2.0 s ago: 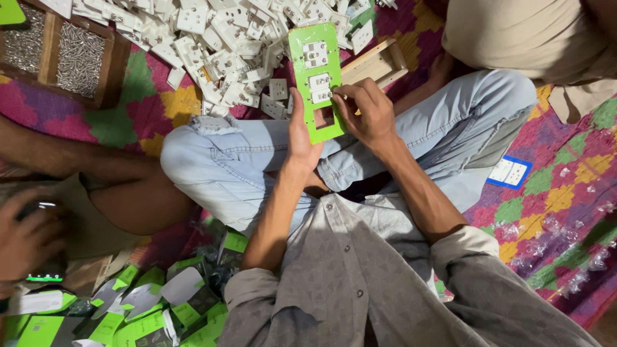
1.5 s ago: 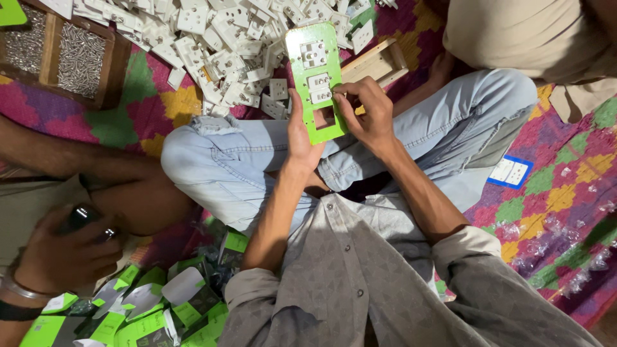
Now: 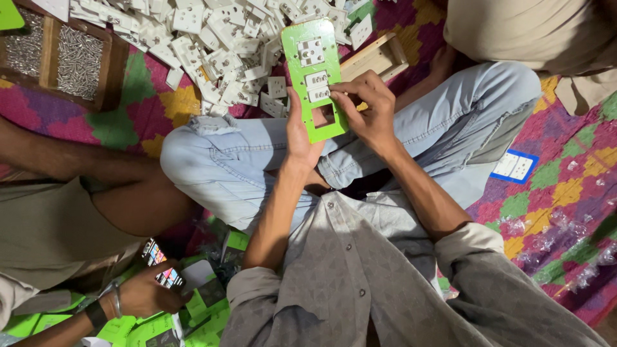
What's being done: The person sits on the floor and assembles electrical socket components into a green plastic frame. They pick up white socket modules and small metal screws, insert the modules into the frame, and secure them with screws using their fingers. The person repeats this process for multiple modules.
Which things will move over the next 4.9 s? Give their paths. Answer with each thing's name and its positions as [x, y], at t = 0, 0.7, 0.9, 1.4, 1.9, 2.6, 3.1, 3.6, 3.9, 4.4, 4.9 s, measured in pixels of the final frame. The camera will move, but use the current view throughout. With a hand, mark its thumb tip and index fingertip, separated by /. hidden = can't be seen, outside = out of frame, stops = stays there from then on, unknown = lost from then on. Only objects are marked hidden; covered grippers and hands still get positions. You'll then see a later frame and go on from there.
green plastic socket frame: [314, 81] [317, 80] [317, 80] [317, 80] [319, 79] [301, 76] stops
left hand: [287, 91]/[319, 73] [291, 91]/[321, 74] [290, 92]/[320, 73] [290, 91]/[319, 73] [290, 91]/[320, 73] [274, 91]/[305, 68] stops
right hand: [335, 95]/[335, 84] [336, 94]/[341, 85] [336, 95]/[338, 87] [337, 94]/[340, 85] [335, 97]/[345, 86] [326, 122]/[332, 83] stops

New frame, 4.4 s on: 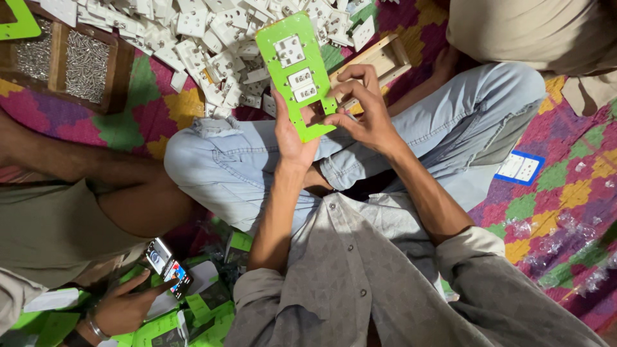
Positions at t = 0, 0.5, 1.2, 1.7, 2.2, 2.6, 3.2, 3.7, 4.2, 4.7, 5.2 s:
green plastic socket frame: [298, 77] [301, 76] [300, 77] [300, 78] [302, 77] [332, 76] [323, 88] [315, 94] [358, 115] [361, 111] [346, 100]
white socket module: hidden hidden hidden hidden hidden hidden hidden hidden hidden [309, 46] [403, 63]
left hand: [271, 93]/[305, 70] [274, 94]/[307, 71] [274, 96]/[307, 72] [273, 95]/[309, 74] [289, 98]/[310, 81] [304, 93]/[301, 77] [324, 98]/[309, 86] [319, 98]/[303, 89] [349, 114]/[342, 105] [355, 111]/[345, 103] [337, 106]/[333, 100]
right hand: [322, 123]/[331, 91] [324, 124]/[329, 85] [323, 125]/[328, 85] [322, 123]/[329, 87] [326, 122]/[335, 82] [349, 88]/[342, 65] [337, 98]/[335, 74] [329, 105]/[332, 79] [351, 91]/[360, 85] [306, 31]/[305, 16] [405, 63]/[414, 46]

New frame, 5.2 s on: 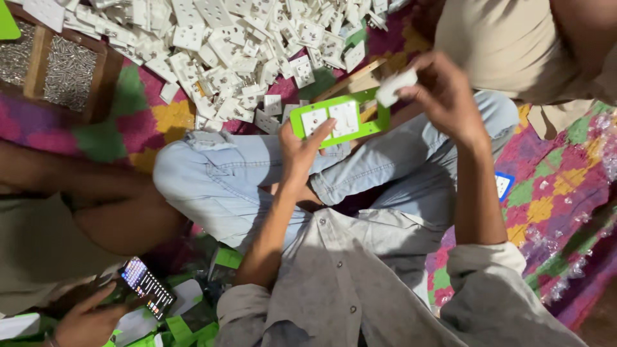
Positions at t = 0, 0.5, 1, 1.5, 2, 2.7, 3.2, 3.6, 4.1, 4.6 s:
green plastic socket frame: [340, 119] [337, 117] [331, 112] [325, 115] [317, 131] [320, 132] [328, 135] [316, 141] [370, 126] [303, 148]
white socket module: [395, 88] [368, 111] [361, 105] [346, 109] [342, 125] [344, 127] [352, 127] hidden hidden hidden
left hand: [331, 124]/[327, 118] [324, 124]/[316, 116] [318, 122]/[310, 113] [342, 140]/[302, 90] [340, 151]/[329, 106] [339, 151]/[332, 108] [338, 150]/[337, 109] [337, 145]/[342, 117] [345, 147]/[351, 120] [344, 147]/[350, 120]
right hand: [397, 87]/[406, 73] [367, 115]/[392, 75] [359, 114]/[373, 79] [358, 111]/[356, 101] [351, 126]/[355, 105] [343, 136]/[353, 99] [338, 105]/[346, 72] [146, 100]/[115, 86] [72, 69]/[61, 66] [42, 55]/[42, 51]

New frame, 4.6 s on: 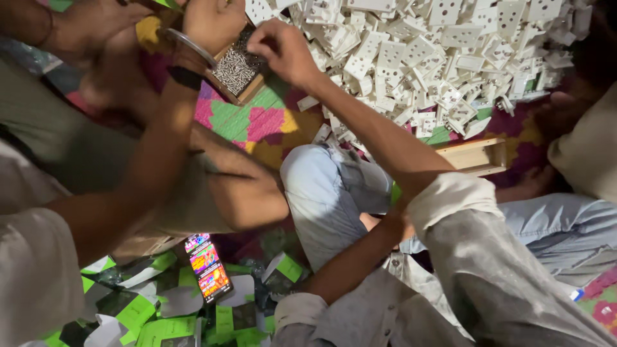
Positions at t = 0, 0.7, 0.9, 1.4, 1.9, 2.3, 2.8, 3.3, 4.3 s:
green plastic socket frame: [397, 191] [429, 191] [429, 190] [424, 188] [421, 190] [424, 189] [423, 192] [425, 187] [441, 171]
left hand: [441, 205]/[456, 182] [442, 213]/[454, 172] [441, 213]/[453, 170] [443, 210]/[450, 172] [443, 210]/[450, 171] [434, 213]/[453, 172] [430, 212]/[452, 174] [433, 209]/[451, 176] [447, 176]/[443, 151]
right hand: [244, 41]/[247, 38] [486, 178]/[485, 176] [467, 189]/[469, 186] [453, 188]/[454, 183] [450, 186]/[450, 180] [456, 185]/[457, 180] [449, 185]/[466, 184] [450, 187]/[465, 176] [511, 161]/[499, 163]

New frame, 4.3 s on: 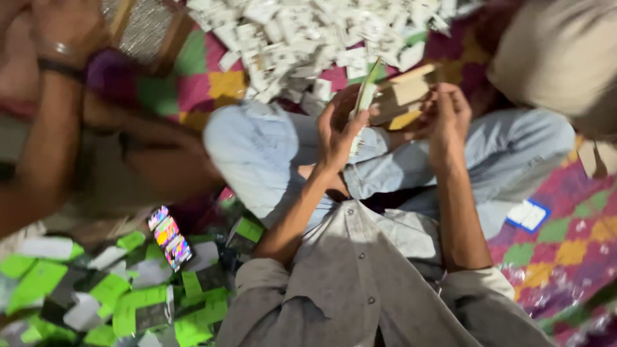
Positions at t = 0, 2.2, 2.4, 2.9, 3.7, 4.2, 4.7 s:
green plastic socket frame: [363, 108] hidden [357, 61] [365, 114] [359, 123] stops
white socket module: hidden hidden hidden [368, 86] [365, 97] stops
right hand: [443, 86]/[434, 90] [77, 8]/outside [102, 17]/[91, 12] [422, 72]/[420, 64] [385, 101]/[384, 94] [390, 101]/[395, 98] [385, 103]/[390, 95]

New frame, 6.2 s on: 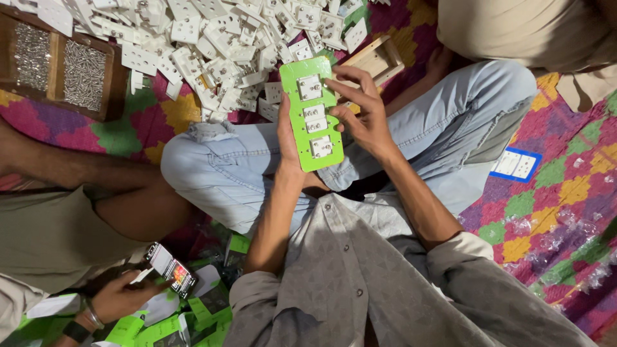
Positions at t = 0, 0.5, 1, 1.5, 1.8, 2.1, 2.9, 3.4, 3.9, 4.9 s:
green plastic socket frame: [312, 114] [312, 114] [311, 114] [311, 114] [312, 114] [316, 112] [366, 135] [371, 152] [370, 100] [342, 117]
white socket module: [309, 88] [310, 87] [309, 87] [308, 88] [310, 88] [313, 84] hidden hidden [371, 86] [343, 99]
left hand: [279, 95]/[321, 89] [279, 95]/[319, 89] [279, 95]/[319, 90] [278, 96]/[317, 89] [280, 95]/[321, 90] [288, 95]/[326, 87] [389, 100]/[340, 65] [396, 113]/[349, 77] [387, 108]/[342, 79] [353, 119]/[325, 97]
right hand: [330, 109]/[333, 85] [330, 109]/[336, 90] [327, 107]/[333, 96] [329, 111]/[327, 86] [330, 111]/[332, 86] [338, 104]/[346, 95] [91, 93]/[80, 87] [74, 91]/[72, 89] unknown

